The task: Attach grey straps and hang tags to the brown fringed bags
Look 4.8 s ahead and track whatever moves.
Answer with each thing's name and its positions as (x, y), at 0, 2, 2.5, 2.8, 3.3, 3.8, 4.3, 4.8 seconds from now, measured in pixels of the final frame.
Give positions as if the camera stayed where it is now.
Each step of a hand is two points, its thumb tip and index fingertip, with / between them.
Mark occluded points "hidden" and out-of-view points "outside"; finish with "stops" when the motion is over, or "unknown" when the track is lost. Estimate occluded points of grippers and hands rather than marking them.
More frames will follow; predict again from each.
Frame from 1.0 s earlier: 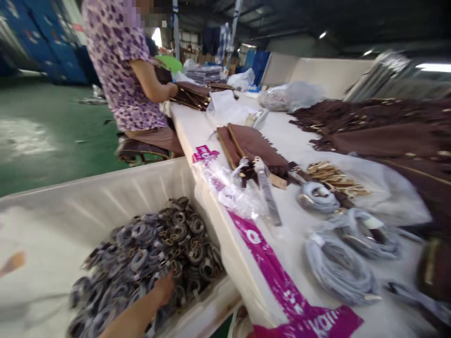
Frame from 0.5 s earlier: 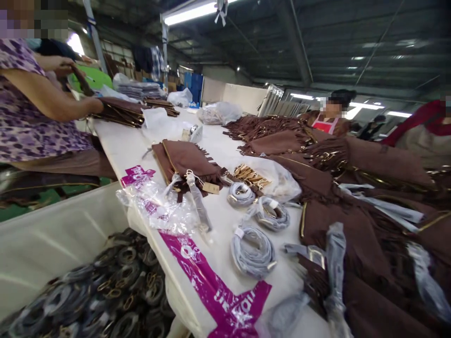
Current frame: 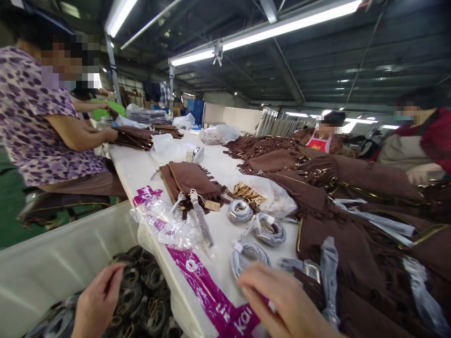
large coiled grey strap: (249, 260) (249, 260) (249, 260) (249, 260) outside hidden outside outside

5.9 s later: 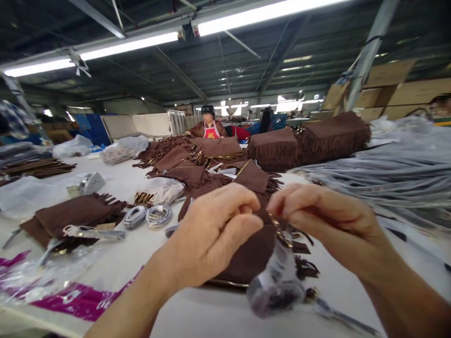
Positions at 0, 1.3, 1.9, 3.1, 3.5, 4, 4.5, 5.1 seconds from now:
large coiled grey strap: (276, 289) (303, 289) (303, 289) (303, 289) (303, 289) (302, 283) (305, 288) (302, 287)
brown fringed bag: (243, 255) (236, 250) (237, 254) (244, 250) (247, 250) (246, 251) (244, 251) (239, 253)
left hand: (258, 216)/(256, 225) (263, 257)/(275, 242) (204, 244)/(208, 250) (204, 244)/(206, 244) (202, 249)/(212, 241) (208, 258)/(219, 251) (209, 256)/(218, 249) (209, 252)/(212, 260)
right hand: (288, 213)/(287, 224) (285, 258)/(289, 269) (273, 268)/(278, 283) (222, 265)/(223, 276) (213, 257)/(223, 262) (214, 254)/(218, 259) (227, 261)/(226, 269) (226, 250)/(215, 250)

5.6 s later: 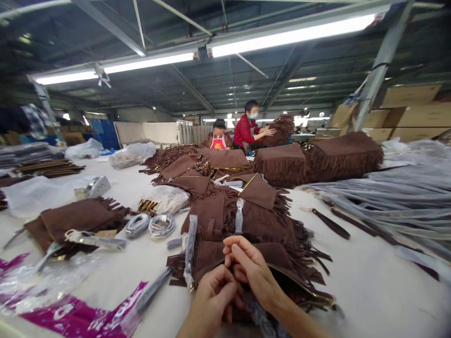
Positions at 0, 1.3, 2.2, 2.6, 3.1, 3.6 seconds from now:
large coiled grey strap: (264, 321) (245, 300) (261, 328) outside outside hidden
left hand: (237, 284)/(234, 291) (228, 273)/(222, 285) (226, 280)/(225, 295) (225, 283)/(222, 296) (217, 288)/(231, 266) (221, 278)/(236, 289)
right hand: (233, 244)/(226, 246) (233, 261)/(232, 267) (228, 275)/(226, 287) (230, 283)/(227, 297) outside unknown

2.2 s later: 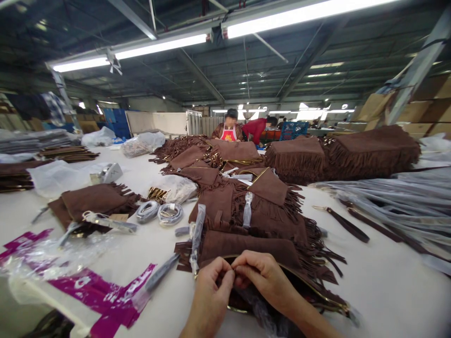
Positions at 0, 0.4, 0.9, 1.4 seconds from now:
large coiled grey strap: (266, 319) (275, 331) outside hidden
left hand: (232, 270)/(231, 284) (231, 273)/(228, 285) (223, 277)/(238, 257) (228, 268)/(243, 280)
right hand: (235, 266)/(232, 277) (236, 273)/(233, 286) outside unknown

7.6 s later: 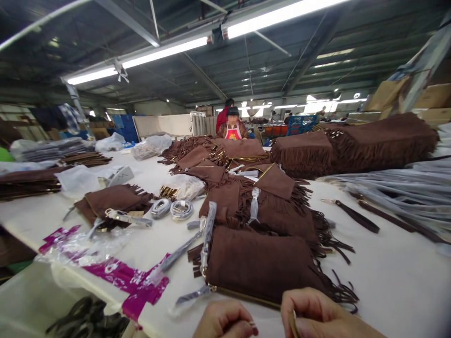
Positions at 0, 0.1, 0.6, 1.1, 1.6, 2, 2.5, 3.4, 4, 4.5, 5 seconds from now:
brown paper hang tag with string: hidden (300, 328) (316, 326) (306, 316) (263, 310) (233, 305) (233, 304) (231, 308) (230, 309) (227, 308) (226, 309)

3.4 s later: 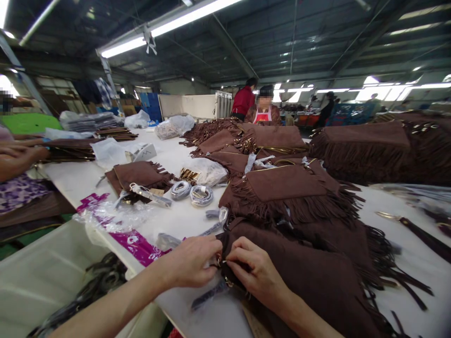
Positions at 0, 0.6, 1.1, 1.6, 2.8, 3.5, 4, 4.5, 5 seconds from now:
brown paper hang tag with string: (256, 320) (253, 319) (251, 319) (248, 317) hidden hidden hidden (234, 253) (229, 257)
left hand: (212, 261)/(217, 262) (210, 249)/(217, 253) (216, 245)/(223, 247) (218, 244)/(226, 247) (208, 256)/(209, 261) (218, 252)/(218, 261) (218, 250)/(215, 260) (211, 246)/(210, 254) (221, 260)/(225, 265)
right hand: (230, 260)/(228, 270) (227, 254)/(225, 264) (225, 258)/(225, 261) (220, 256)/(224, 258) (222, 259)/(218, 265) (222, 256)/(224, 271) (222, 250)/(225, 262) (235, 245)/(235, 244) (225, 248)/(232, 251)

